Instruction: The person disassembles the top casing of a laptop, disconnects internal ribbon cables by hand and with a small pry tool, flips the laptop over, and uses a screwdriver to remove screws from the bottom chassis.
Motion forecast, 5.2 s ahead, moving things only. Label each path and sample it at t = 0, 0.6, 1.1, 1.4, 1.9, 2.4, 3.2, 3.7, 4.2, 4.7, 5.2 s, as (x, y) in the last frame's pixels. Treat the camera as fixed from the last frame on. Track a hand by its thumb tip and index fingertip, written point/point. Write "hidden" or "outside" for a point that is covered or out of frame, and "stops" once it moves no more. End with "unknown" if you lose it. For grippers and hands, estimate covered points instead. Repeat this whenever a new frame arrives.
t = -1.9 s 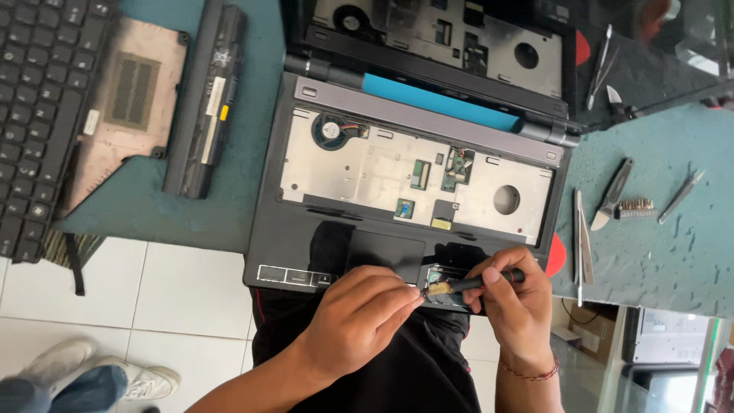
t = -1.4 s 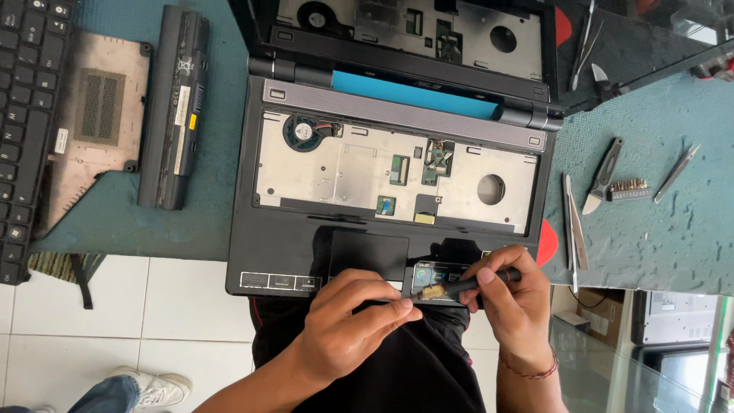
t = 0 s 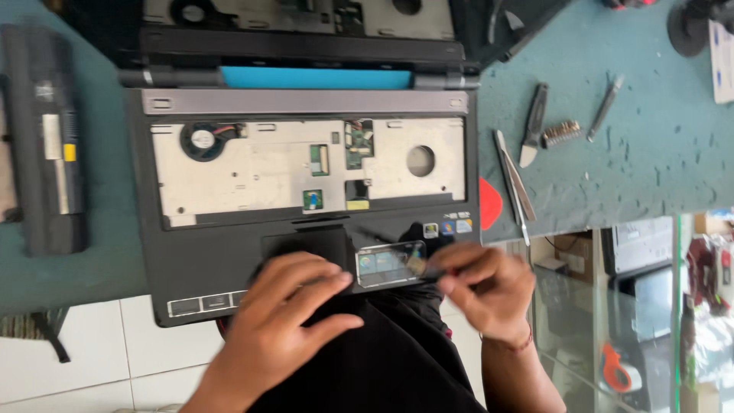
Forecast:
black and red precision screwdriver: (442, 272) (499, 206) (462, 262) (502, 235) (501, 153) (497, 119) stops
left hand: (361, 319)/(345, 276) (318, 302)/(301, 260) (408, 312)/(408, 259) (432, 304)/(453, 251) (450, 298)/(471, 242) (434, 295)/(450, 241) (321, 305)/(302, 260) (323, 304)/(292, 246) (327, 302)/(292, 252) (342, 300)/(318, 231) (347, 301)/(320, 226)
right hand: (444, 281)/(469, 285) (506, 218)/(509, 211) (469, 267)/(458, 268) (498, 235)/(503, 235) (500, 155)/(505, 141) (493, 120)/(504, 124) (434, 292)/(461, 244) (396, 298)/(403, 233) (394, 298)/(405, 223) (377, 302)/(387, 212) (368, 255)/(360, 197)

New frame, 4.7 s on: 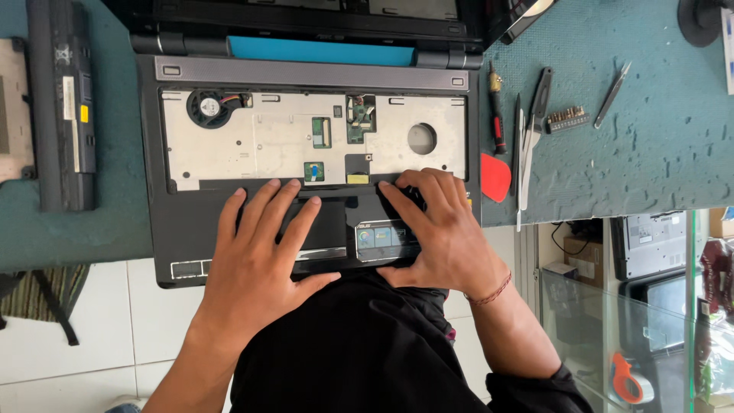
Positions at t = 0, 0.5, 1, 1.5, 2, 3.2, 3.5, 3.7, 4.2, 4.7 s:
left hand: (338, 275)/(315, 202) (343, 276)/(318, 198) (345, 269)/(317, 197) (345, 268)/(317, 199) (344, 272)/(317, 197) (342, 274)/(317, 198) (341, 272)/(316, 198) (341, 272)/(313, 197) (356, 282)/(312, 193) (350, 179)/(346, 180)
right hand: (371, 273)/(383, 185) (362, 223)/(357, 169) (365, 166)/(348, 167) (345, 168)/(355, 172) (351, 157)/(356, 165) (354, 156)/(347, 168) (356, 158)/(346, 169) (349, 165)/(349, 170) (346, 171)/(350, 172) (373, 174)/(365, 164)

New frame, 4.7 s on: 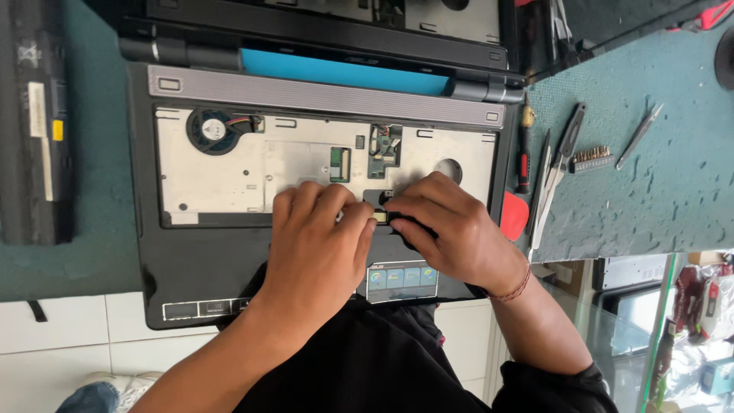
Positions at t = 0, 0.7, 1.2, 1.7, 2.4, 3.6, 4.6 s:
left hand: (368, 219)/(363, 219) (353, 221)/(374, 218) (345, 222)/(372, 217) stops
right hand: (396, 219)/(388, 206) (416, 226)/(390, 210) (418, 225)/(391, 213) (416, 232)/(394, 217) (419, 229)/(387, 219) (433, 220)/(408, 170) (420, 212)/(398, 146)

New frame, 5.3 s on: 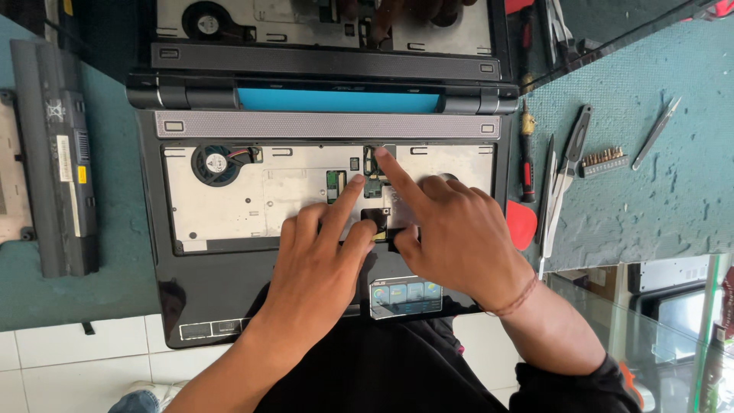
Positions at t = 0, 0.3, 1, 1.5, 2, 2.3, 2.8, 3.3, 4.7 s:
red plastic pry tool: (520, 225) (520, 225) (520, 225) (520, 225) (520, 225) (520, 225) (520, 225) (516, 235) (513, 286)
left hand: (362, 236)/(363, 234) (356, 238)/(361, 239) (355, 234)/(334, 199) (309, 239)/(269, 204) (266, 284)/(243, 238) (260, 358)/(196, 275) (329, 357)/(304, 310) (405, 336)/(412, 292) (490, 329)/(518, 260)
right hand: (411, 226)/(382, 152) (410, 226)/(380, 149) (408, 226)/(379, 148) (410, 226)/(382, 149) (419, 254)/(419, 207) (438, 328)/(463, 256) (453, 331)/(478, 279) (507, 254)/(518, 216) (517, 285)/(510, 271)

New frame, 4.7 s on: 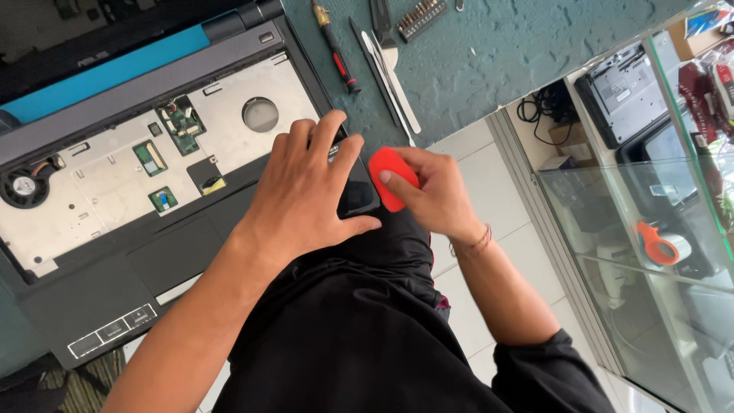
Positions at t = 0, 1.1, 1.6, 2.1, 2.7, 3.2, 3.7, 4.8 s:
red plastic pry tool: (392, 178) (377, 152) (388, 212) (342, 244) (298, 266) (303, 266) (299, 266) (275, 280)
left hand: (378, 225)/(353, 144) (327, 122)/(337, 115) (386, 208)/(369, 179) (386, 205)/(365, 173) (393, 194)/(364, 173) (392, 193)/(364, 173) (200, 320)/(162, 265) (215, 289)/(175, 259)
right hand: (384, 173)/(379, 165) (367, 148)/(362, 139) (384, 204)/(386, 196) (345, 224)/(347, 234) (292, 247)/(301, 256) (296, 251)/(298, 256) (288, 266)/(281, 297) (262, 280)/(256, 315)

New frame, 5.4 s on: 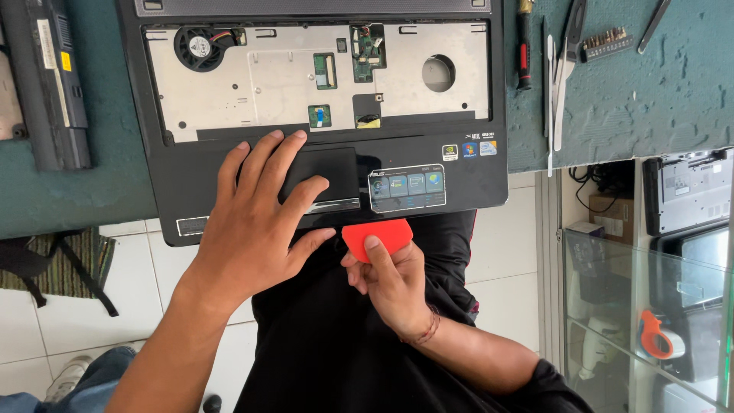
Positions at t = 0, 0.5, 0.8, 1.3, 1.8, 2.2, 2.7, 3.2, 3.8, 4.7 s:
red plastic pry tool: (377, 240) (378, 240) (373, 242) (356, 244) (349, 246) (358, 245) (412, 261) (420, 248) (436, 253) (422, 256)
left hand: (332, 226)/(319, 184) (334, 224)/(320, 184) (329, 226)/(319, 185) (315, 228)/(319, 187) (307, 227)/(317, 188) (299, 227)/(318, 163) (316, 231)/(311, 171) (384, 208)/(381, 216) (385, 215)/(385, 230) (369, 225)/(384, 231)
right hand: (371, 235)/(349, 258) (372, 233)/(349, 265) (363, 235)/(342, 250) (346, 236)/(327, 273) (343, 238)/(322, 268) (353, 238)/(334, 264) (406, 257)/(420, 261) (447, 251)/(426, 240) (466, 254)/(446, 243) (439, 272)/(425, 245)

